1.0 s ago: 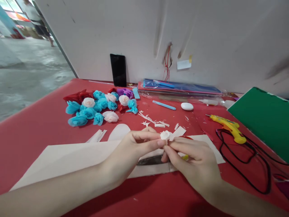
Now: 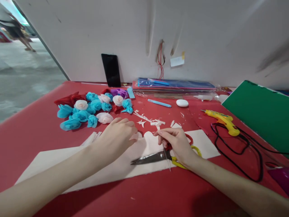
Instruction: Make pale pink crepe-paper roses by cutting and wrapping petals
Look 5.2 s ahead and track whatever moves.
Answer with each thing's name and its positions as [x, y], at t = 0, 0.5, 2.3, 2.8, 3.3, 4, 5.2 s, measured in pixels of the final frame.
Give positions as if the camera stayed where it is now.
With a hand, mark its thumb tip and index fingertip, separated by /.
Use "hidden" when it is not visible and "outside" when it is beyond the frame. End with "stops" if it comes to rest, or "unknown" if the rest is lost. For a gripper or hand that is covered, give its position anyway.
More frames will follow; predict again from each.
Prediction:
pale pink crepe-paper rose on a thin stem: [158, 128] [160, 128] [178, 145] [162, 172] [161, 176] [173, 156] [168, 151]
pale pink crepe-paper petal: [136, 136] [137, 136] hidden [138, 152] [144, 153] [159, 143] [155, 139]
left hand: [139, 138]/[136, 136] [141, 134]/[141, 130] unknown
right hand: [156, 131]/[155, 141] [158, 131]/[160, 143] [166, 160]/[164, 182] [155, 168]/[151, 181] [154, 164]/[148, 174] [162, 150]/[161, 163] [163, 149]/[158, 157]

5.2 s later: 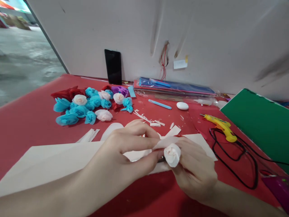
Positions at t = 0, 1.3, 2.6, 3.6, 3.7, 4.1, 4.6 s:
pale pink crepe-paper rose on a thin stem: [172, 155] [171, 148] [166, 143] [159, 141] [158, 141] [158, 142] [159, 143]
pale pink crepe-paper petal: [166, 143] [167, 139] [166, 136] [162, 135] stops
left hand: [158, 145]/[161, 161] [163, 146]/[168, 164] [163, 153]/[166, 170] [166, 151]/[163, 166] [165, 151]/[163, 162] [161, 145]/[164, 157] [165, 153]/[168, 172]
right hand: [167, 153]/[161, 160] [160, 148]/[162, 138] [154, 159]/[161, 167] [155, 165]/[159, 168] [153, 169]/[159, 167] [156, 150]/[159, 164] [159, 152]/[162, 178]

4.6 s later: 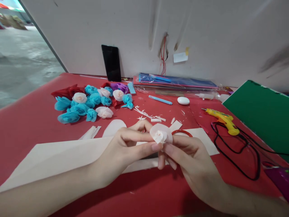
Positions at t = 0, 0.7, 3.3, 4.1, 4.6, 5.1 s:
pale pink crepe-paper rose on a thin stem: [159, 136] [159, 138] [161, 147] [159, 176] [165, 182] [165, 181]
pale pink crepe-paper petal: [163, 130] [162, 130] [154, 142] [161, 158] [167, 162] [171, 160]
left hand: [164, 146]/[168, 164] [162, 144]/[164, 161] [145, 139]/[138, 140] [159, 152]/[142, 182] [162, 154]/[149, 178] [162, 151]/[153, 161]
right hand: [159, 145]/[162, 171] [155, 145]/[156, 167] [163, 155]/[160, 170] [162, 170]/[148, 170] [168, 160]/[165, 165] [166, 156]/[165, 166]

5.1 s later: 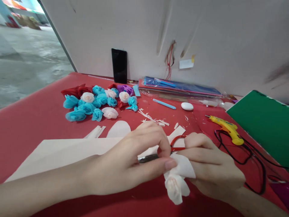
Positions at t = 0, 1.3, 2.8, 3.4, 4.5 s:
pale pink crepe-paper rose on a thin stem: [176, 187] [184, 151] [179, 186] [177, 181] [173, 171]
pale pink crepe-paper petal: [182, 166] [179, 165] [173, 178] [172, 172] [181, 155]
left hand: [172, 157]/[164, 165] [177, 153]/[171, 158] [179, 164]/[181, 182] [174, 149]/[186, 166] [178, 146]/[176, 151]
right hand: [176, 162]/[174, 172] [167, 160]/[164, 171] [171, 184]/[182, 189] [172, 181]/[173, 187] [189, 153]/[178, 160]

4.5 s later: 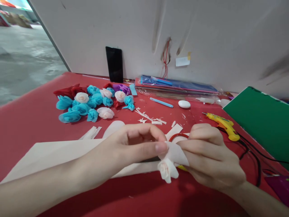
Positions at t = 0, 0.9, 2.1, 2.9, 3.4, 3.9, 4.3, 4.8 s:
pale pink crepe-paper rose on a thin stem: [167, 170] [176, 152] [175, 147] [161, 164] [158, 153] [156, 153] [156, 154] [152, 157]
pale pink crepe-paper petal: [175, 154] [170, 140] [169, 139] [165, 152] [166, 149] [166, 152] [165, 155] [160, 158]
left hand: [171, 144]/[168, 150] [168, 144]/[165, 145] [160, 145]/[168, 142] [169, 148]/[165, 162] [149, 161]/[163, 153] [153, 156]/[172, 149] [150, 160]/[170, 153] [149, 163]/[170, 156]
right hand: [183, 152]/[173, 159] [170, 148]/[162, 158] [166, 148]/[166, 161] [161, 159]/[162, 176] [159, 157]/[166, 184] [158, 155]/[166, 184] [161, 156]/[163, 181] [161, 159]/[164, 183]

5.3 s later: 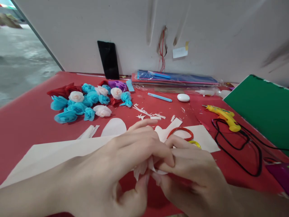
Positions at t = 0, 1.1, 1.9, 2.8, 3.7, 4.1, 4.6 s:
pale pink crepe-paper rose on a thin stem: [143, 168] [144, 150] hidden [155, 152] [152, 145] [150, 142] [158, 136]
left hand: [135, 173]/[168, 170] [141, 153]/[166, 143] [143, 152]/[169, 155] [146, 150]/[162, 154] [149, 154]/[166, 152] [148, 142]/[160, 143] [148, 137]/[158, 130]
right hand: [160, 167]/[163, 193] [151, 159]/[160, 188] [160, 165]/[162, 181] [159, 158]/[154, 169] [165, 154]/[163, 173] [155, 148]/[163, 170] [160, 136]/[167, 159]

